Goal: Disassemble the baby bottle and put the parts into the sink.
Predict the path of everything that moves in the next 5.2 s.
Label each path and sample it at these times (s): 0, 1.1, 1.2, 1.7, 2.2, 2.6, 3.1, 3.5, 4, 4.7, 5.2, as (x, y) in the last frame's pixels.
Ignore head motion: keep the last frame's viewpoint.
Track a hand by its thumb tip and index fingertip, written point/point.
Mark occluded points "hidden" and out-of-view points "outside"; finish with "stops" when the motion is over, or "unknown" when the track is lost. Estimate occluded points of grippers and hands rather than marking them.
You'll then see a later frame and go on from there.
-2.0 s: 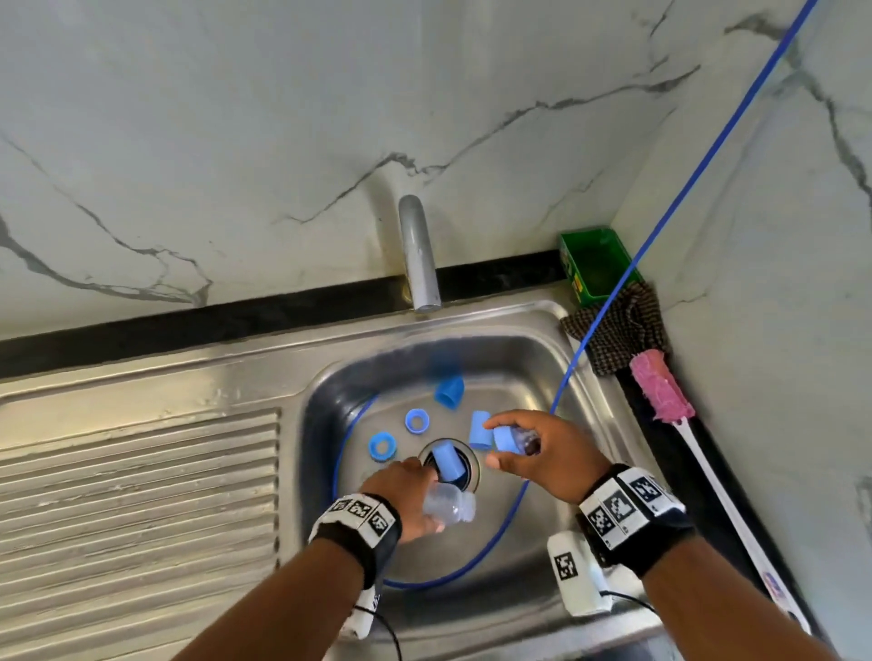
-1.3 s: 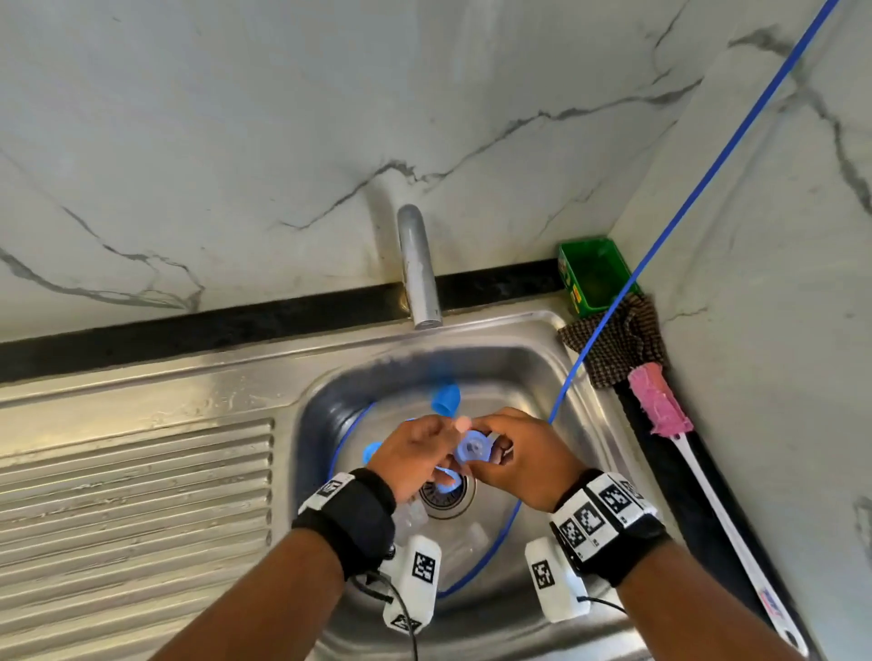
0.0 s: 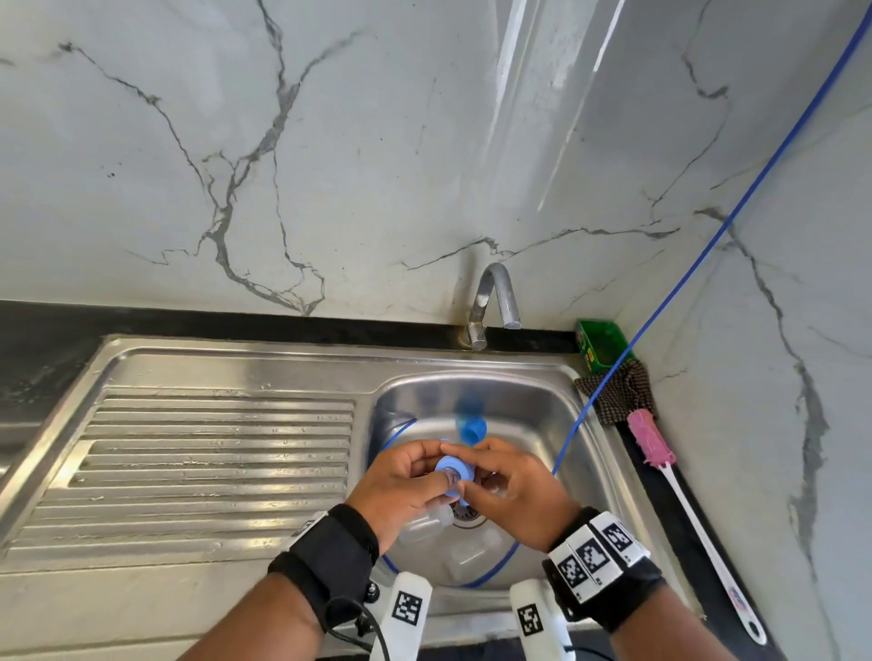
blue bottle screw ring: (454, 473) (499, 454) (494, 452) (466, 464) (493, 457) (533, 497) (508, 514) stops
clear silicone nipple: (452, 477) hidden hidden (460, 471) (450, 479) (461, 481) (459, 485) (473, 476) (469, 494) (506, 565) (506, 565)
left hand: (451, 479)/(459, 457) (488, 462)/(497, 441) (487, 458)/(495, 439) (461, 451)/(470, 456) (461, 459)/(460, 453) (484, 456)/(471, 454) (473, 449)/(472, 448) (490, 448)/(485, 444) (475, 473)/(472, 465) (440, 393)/(448, 390) (482, 338)/(487, 344)
right hand: (456, 487)/(441, 446) (512, 464)/(493, 430) (508, 460)/(489, 428) (483, 466)/(457, 444) (508, 464)/(489, 437) (540, 494)/(533, 484) (515, 501)/(507, 496) (488, 449)/(489, 444) (482, 486)/(485, 477) (512, 469)/(512, 471) (517, 440)/(512, 438)

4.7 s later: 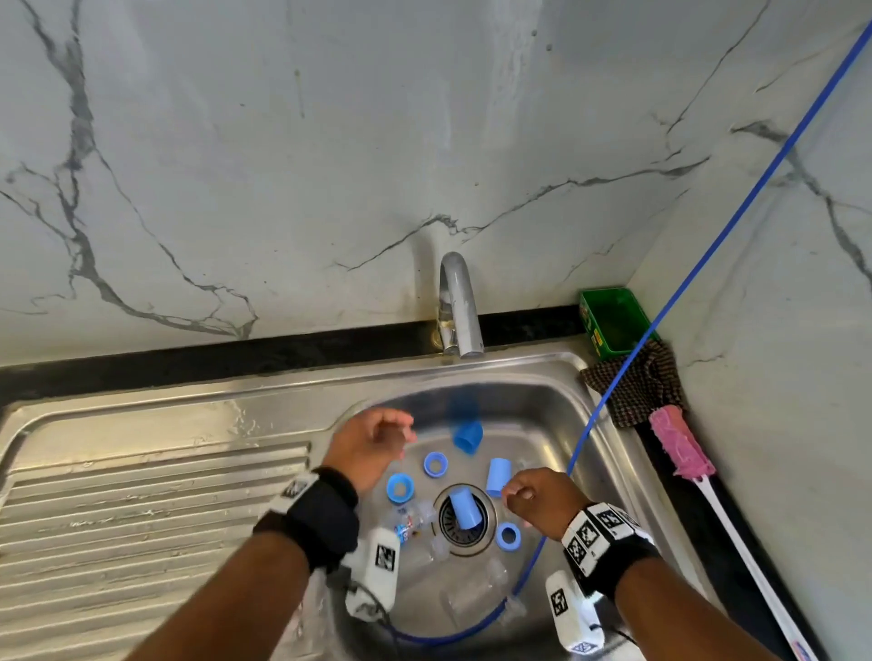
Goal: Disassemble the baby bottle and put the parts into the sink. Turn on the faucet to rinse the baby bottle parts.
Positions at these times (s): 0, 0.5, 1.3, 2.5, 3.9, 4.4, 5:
left hand: (402, 432)/(412, 425) (455, 342)/(463, 346) (444, 339)/(457, 334) (440, 345)/(451, 341) (440, 335)/(457, 335) (398, 399)/(406, 377) (373, 446)/(382, 423)
right hand: (508, 500)/(507, 507) (512, 463)/(504, 463) (515, 475)/(508, 477) (511, 492)/(500, 489) (507, 494)/(497, 492) (442, 561)/(442, 524) (422, 519)/(413, 490)

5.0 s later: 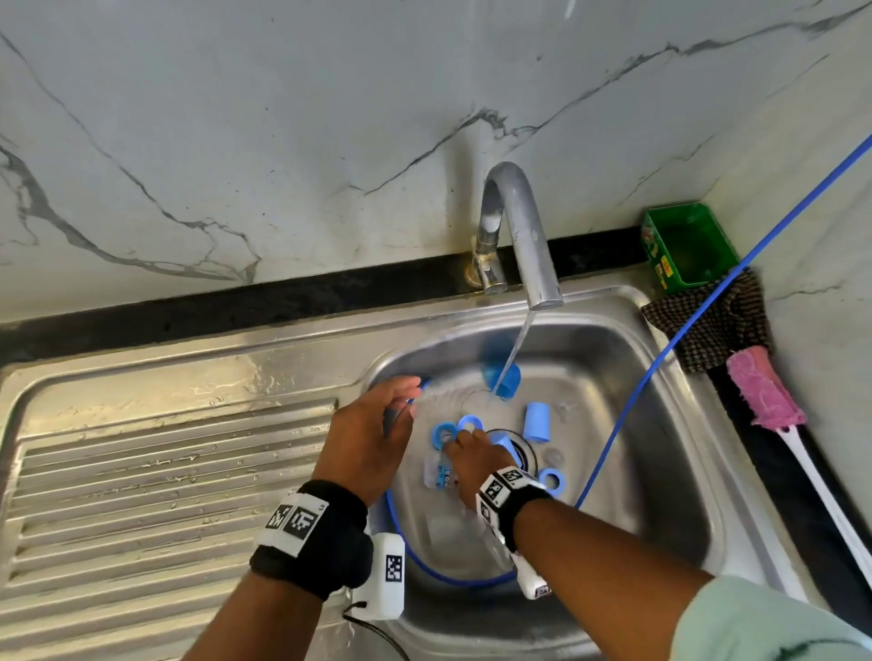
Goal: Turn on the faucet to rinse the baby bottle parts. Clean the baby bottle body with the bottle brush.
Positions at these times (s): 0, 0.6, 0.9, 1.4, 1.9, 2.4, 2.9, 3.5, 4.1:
clear baby bottle body with colorful print: (440, 473) (527, 356) (537, 378) (580, 382) (555, 486) (490, 626) (547, 651) (710, 581) outside
pink sponge bottle brush with white handle: (766, 391) (766, 391) (766, 391) (742, 371) (708, 417) (503, 558) (534, 600) (712, 471) (667, 532)
left hand: (411, 406)/(418, 380) (542, 379)/(514, 322) (546, 396)/(513, 340) (578, 386)/(536, 338) (475, 381)/(545, 409) (459, 465)/(528, 503) (496, 493)/(566, 503) (610, 457)/(666, 462) (573, 500)/(650, 507)
right hand: (461, 470)/(448, 439) (514, 389)/(522, 333) (611, 417)/(623, 368) (732, 408)/(743, 371) (674, 434)/(676, 349) (532, 578)/(498, 512) (564, 602)/(520, 537) (707, 484)/(720, 408) (659, 553)/(647, 489)

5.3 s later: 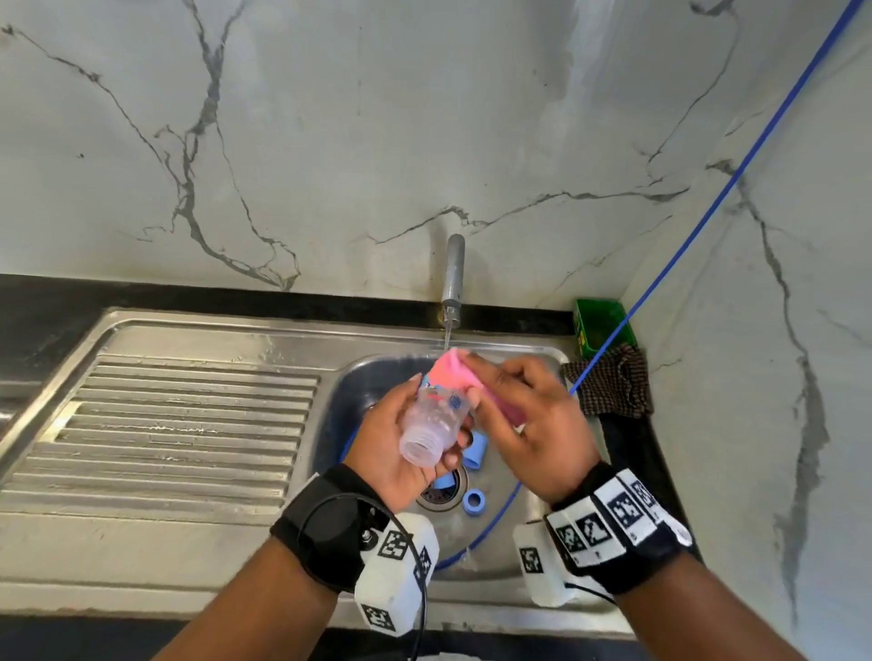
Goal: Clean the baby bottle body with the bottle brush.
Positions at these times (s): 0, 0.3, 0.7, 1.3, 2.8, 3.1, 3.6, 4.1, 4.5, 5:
clear baby bottle body with colorful print: (435, 421) (439, 433) (406, 427) (396, 416) (391, 443) (397, 440) (414, 452) (427, 422) (417, 417) (416, 422)
pink sponge bottle brush with white handle: (461, 377) (456, 392) (411, 411) (416, 376) (422, 394) (406, 395) (426, 411) (447, 398) (429, 416) (412, 392)
left hand: (423, 380)/(462, 392) (424, 379)/(468, 393) (400, 376)/(446, 394) (387, 365)/(431, 381) (348, 369)/(425, 412) (358, 371)/(423, 386) (373, 371)/(453, 402) (460, 465)/(446, 391) (451, 458)/(444, 393) (440, 453)/(437, 391)
right hand: (475, 392)/(463, 348) (471, 410)/(457, 363) (433, 427)/(415, 381) (424, 397)/(422, 348) (430, 416)/(425, 368) (419, 420)/(409, 366) (444, 434)/(432, 382) (462, 412)/(453, 364) (442, 434)/(433, 396) (414, 401)/(418, 372)

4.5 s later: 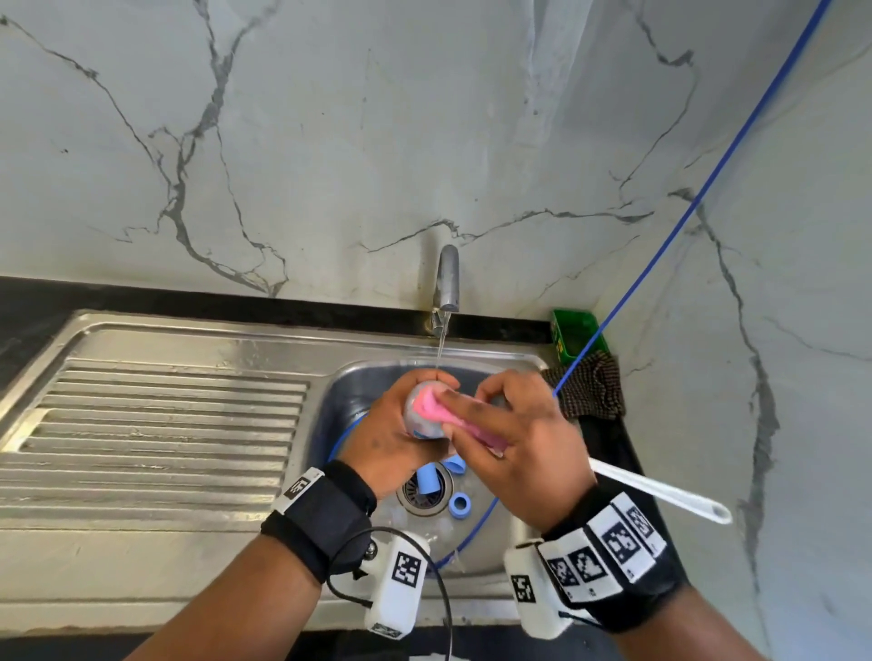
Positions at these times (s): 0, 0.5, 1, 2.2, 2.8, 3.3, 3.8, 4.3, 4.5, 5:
clear baby bottle body with colorful print: (425, 413) (424, 417) (431, 416) (438, 432) (438, 418) (437, 411) (415, 394) (436, 397) (440, 406) (477, 417)
pink sponge bottle brush with white handle: (443, 409) (428, 386) (438, 379) (449, 417) (462, 414) (447, 419) (499, 393) (476, 394) (482, 404) (512, 395)
left hand: (457, 451)/(449, 390) (448, 446)/(442, 389) (443, 449)/(452, 394) (455, 465)/(471, 399) (446, 459)/(462, 395) (456, 453)/(467, 396) (423, 361)/(434, 369) (435, 369)/(446, 372) (447, 379)/(445, 366) (494, 386)/(488, 407)
right hand: (456, 425)/(446, 390) (432, 393)/(432, 368) (446, 385)/(439, 353) (458, 426)/(454, 396) (467, 416)/(458, 396) (459, 422)/(447, 402) (503, 401)/(498, 373) (456, 424)/(474, 378) (473, 426)/(484, 394) (519, 418)/(510, 396)

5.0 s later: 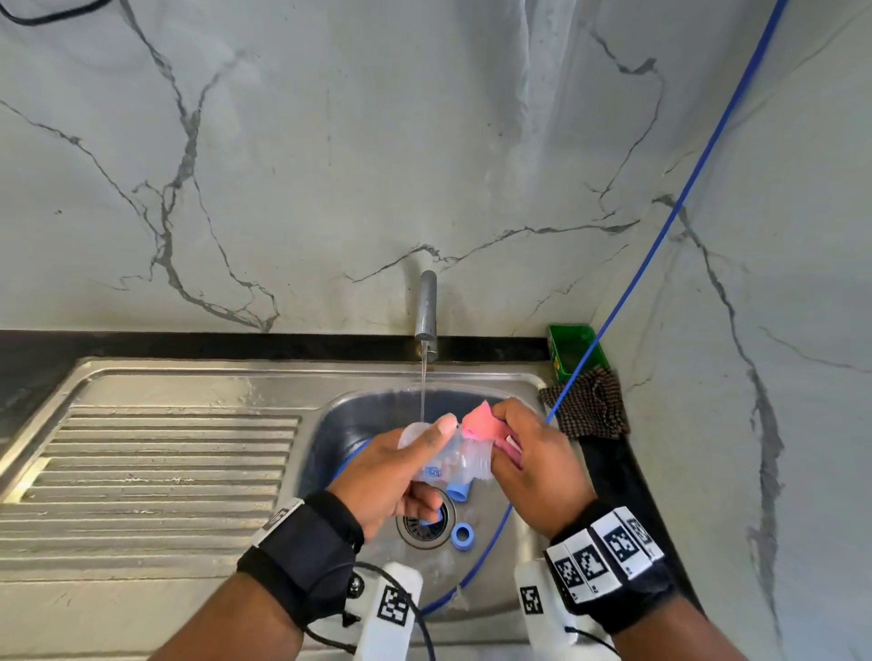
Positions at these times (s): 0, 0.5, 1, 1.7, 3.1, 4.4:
clear baby bottle body with colorful print: (444, 454) (436, 452) (400, 441) (436, 429) (346, 456) (403, 466)
pink sponge bottle brush with white handle: (486, 427) (475, 423) (453, 433) hidden (444, 443) (443, 466)
left hand: (457, 421)/(459, 441) (438, 418)/(438, 430) (386, 457)/(385, 405) (441, 454)/(426, 396) (334, 429)/(353, 439) (398, 430)/(396, 459)
right hand: (494, 451)/(484, 427) (475, 438)/(480, 440) (438, 427)/(455, 460) (467, 431)/(478, 450) (432, 456)/(445, 433) (449, 487)/(458, 435)

